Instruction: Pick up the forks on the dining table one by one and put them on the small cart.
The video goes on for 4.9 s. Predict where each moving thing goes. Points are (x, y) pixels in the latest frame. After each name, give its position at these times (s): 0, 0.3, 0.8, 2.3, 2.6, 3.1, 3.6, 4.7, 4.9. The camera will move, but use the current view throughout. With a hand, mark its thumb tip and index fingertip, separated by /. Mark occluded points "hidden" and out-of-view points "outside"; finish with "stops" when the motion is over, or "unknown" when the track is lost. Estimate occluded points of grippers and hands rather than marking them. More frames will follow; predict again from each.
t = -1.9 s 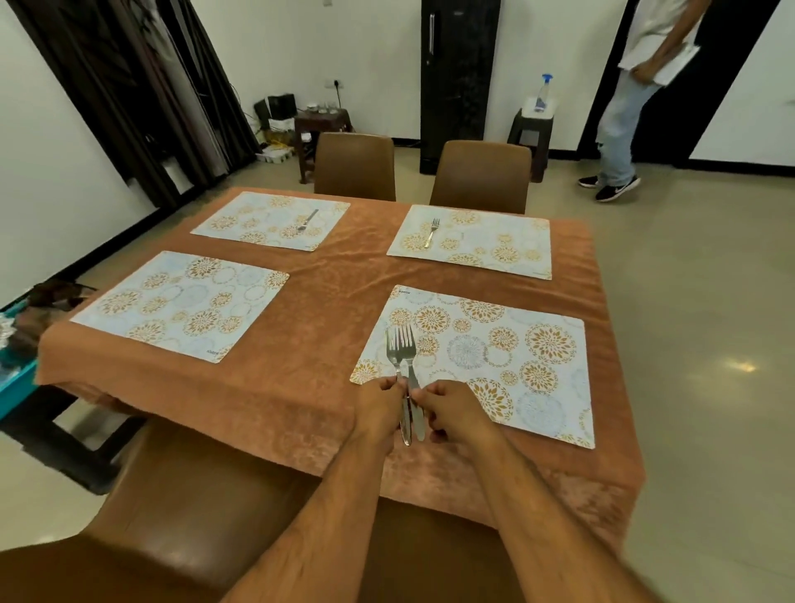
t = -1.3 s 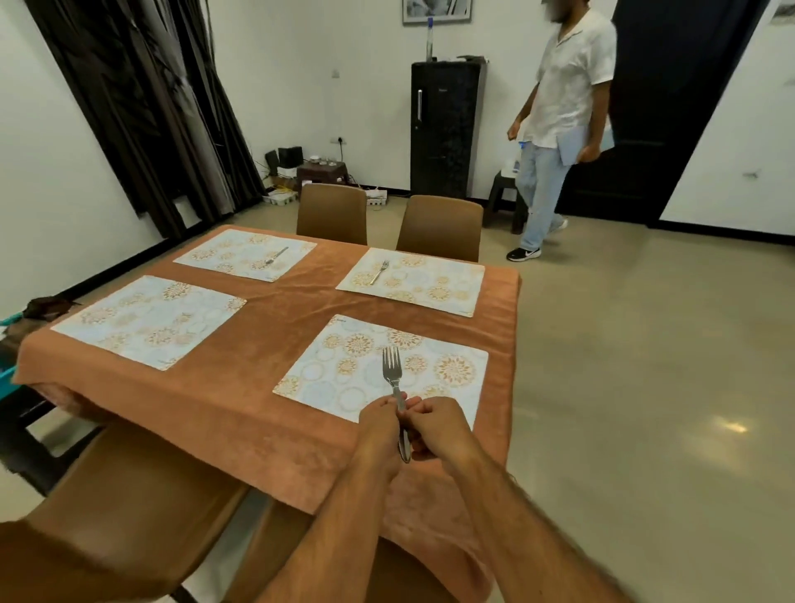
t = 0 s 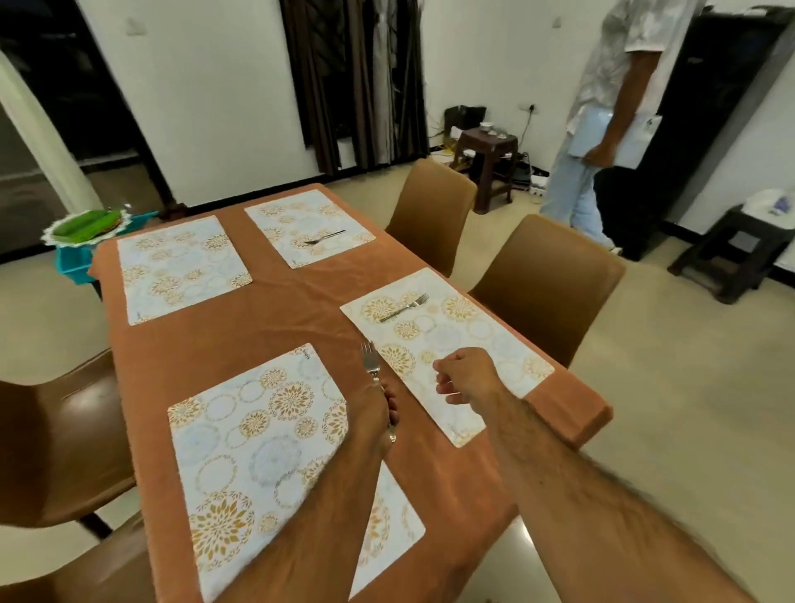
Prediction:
bunch of metal forks: (379, 390) (401, 368) (388, 355) (418, 333) (434, 327) (513, 296) (537, 264) (515, 183) (488, 183)
left hand: (380, 392)/(390, 386) (401, 371)/(412, 365) (388, 354)/(394, 348) (413, 334)/(430, 335) (430, 328)/(446, 331) (508, 298)/(527, 296) (533, 263)/(536, 261) (509, 183)/(512, 178) (483, 184)/(487, 179)
right hand: (435, 365)/(440, 370) (436, 335)/(440, 337) (400, 300)/(403, 312) (414, 328)/(425, 330) (430, 321)/(443, 324) (503, 289)/(524, 289) (545, 255)/(546, 261) (514, 176)/(515, 181) (486, 177)/(487, 179)

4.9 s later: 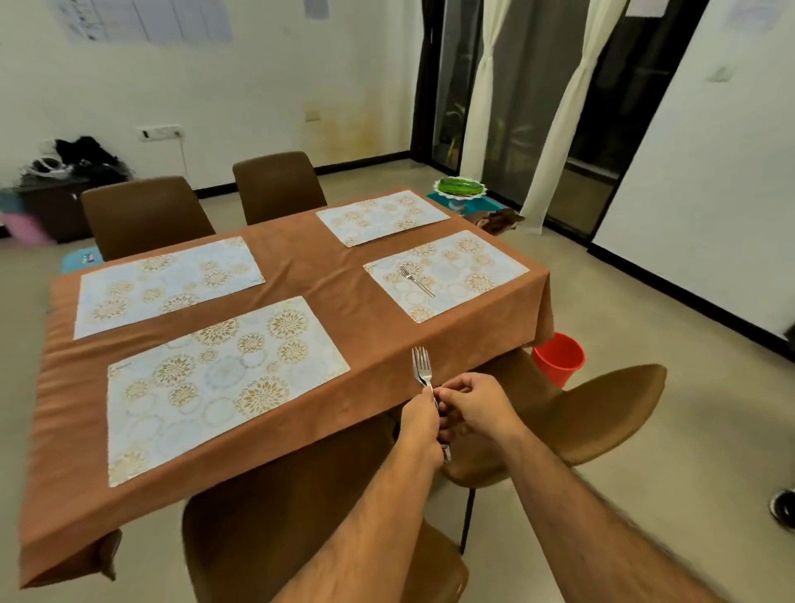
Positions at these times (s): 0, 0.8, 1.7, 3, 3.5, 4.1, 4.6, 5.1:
bunch of metal forks: (432, 399) (442, 287) (464, 269) (642, 173) (612, 148) (579, 133) (521, 126) (491, 139)
left hand: (430, 391)/(449, 399) (433, 298)/(440, 292) (445, 286)/(452, 282) (624, 184)/(631, 181) (596, 162)/(601, 158) (562, 152)/(568, 148) (509, 147)/(514, 143) (482, 161)/(483, 162)
right hand: (439, 390)/(438, 394) (436, 283)/(439, 284) (448, 273)/(455, 274) (627, 186)/(633, 186) (602, 158)/(610, 158) (564, 150)/(560, 155) (513, 144)/(513, 147) (485, 159)/(487, 158)

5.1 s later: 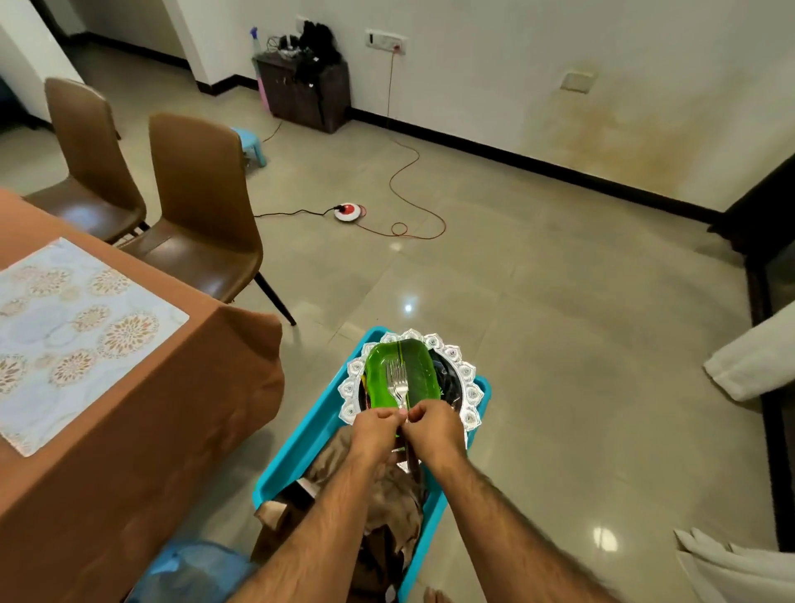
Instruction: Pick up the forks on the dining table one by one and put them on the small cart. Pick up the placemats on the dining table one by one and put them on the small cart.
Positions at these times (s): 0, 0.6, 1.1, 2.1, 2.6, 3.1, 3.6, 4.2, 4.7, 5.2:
bunch of metal forks: (402, 408) (413, 378) (410, 375) (388, 385) hidden hidden hidden hidden hidden hidden
white floral placemat: outside outside outside outside outside outside outside outside outside (69, 352)
left hand: (404, 416)/(410, 420) (406, 392)/(413, 390) (404, 389)/(412, 391) (182, 413)/(187, 408) outside outside outside outside outside outside
right hand: (403, 422)/(405, 428) (411, 390)/(415, 394) (412, 391)/(412, 397) (197, 421)/(201, 429) outside outside outside outside outside (93, 295)/(92, 294)

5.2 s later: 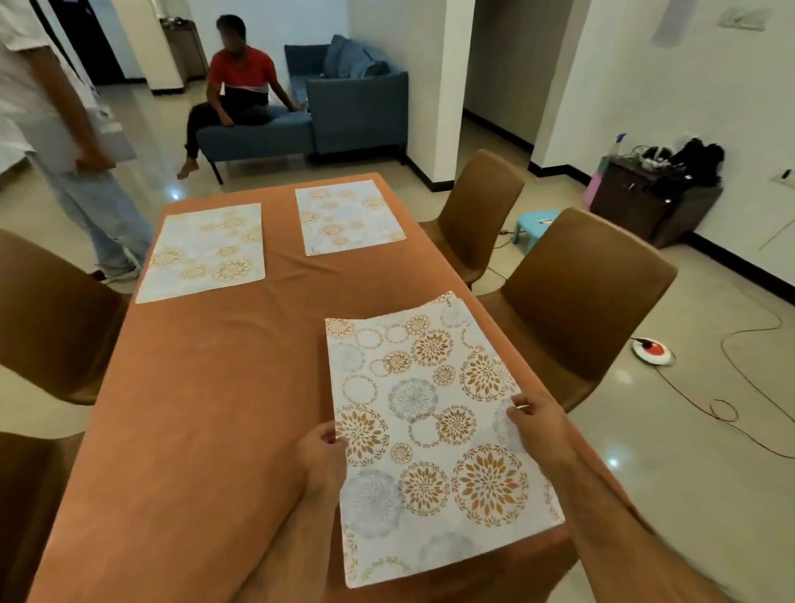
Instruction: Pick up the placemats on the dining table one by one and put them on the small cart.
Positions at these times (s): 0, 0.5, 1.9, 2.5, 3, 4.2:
white floral placemat: (429, 423) (443, 416) (426, 429) (271, 549) outside outside
left hand: (345, 444)/(341, 429) (369, 430)/(375, 431) (338, 446)/(339, 415) (97, 578)/(115, 535) outside outside
right hand: (508, 408)/(504, 404) (523, 403)/(525, 403) (514, 420)/(515, 415) (398, 547)/(402, 539) outside outside

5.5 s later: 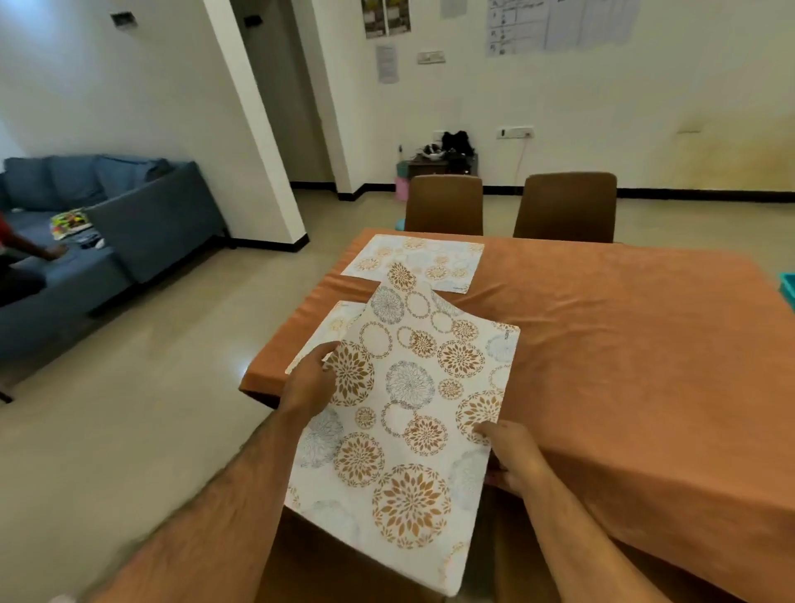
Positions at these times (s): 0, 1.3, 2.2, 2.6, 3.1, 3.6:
white floral placemat: (400, 416) (354, 339) (376, 347) (377, 344) (356, 304) (345, 276)
left hand: (329, 371)/(345, 342) (357, 289)/(373, 285) (388, 305)/(402, 305) (394, 305)/(404, 305) (362, 257)/(377, 251) (346, 237)/(360, 233)
right hand: (470, 430)/(469, 434) (342, 379)/(342, 385) (357, 383)/(376, 399) (359, 387)/(366, 395) (365, 338)/(372, 362) (350, 317)/(354, 323)

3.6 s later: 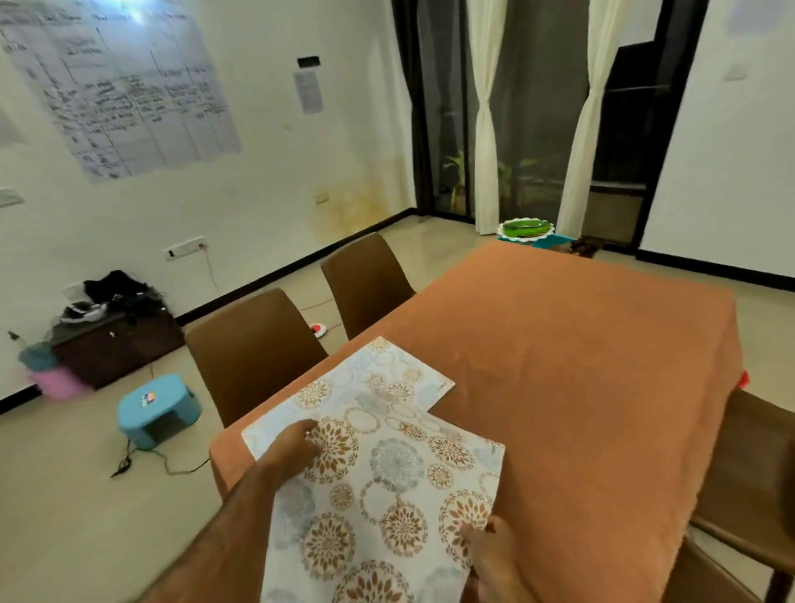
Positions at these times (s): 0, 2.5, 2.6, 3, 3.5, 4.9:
white floral placemat: (379, 500) hidden (332, 414) (315, 386) (299, 343) (280, 331)

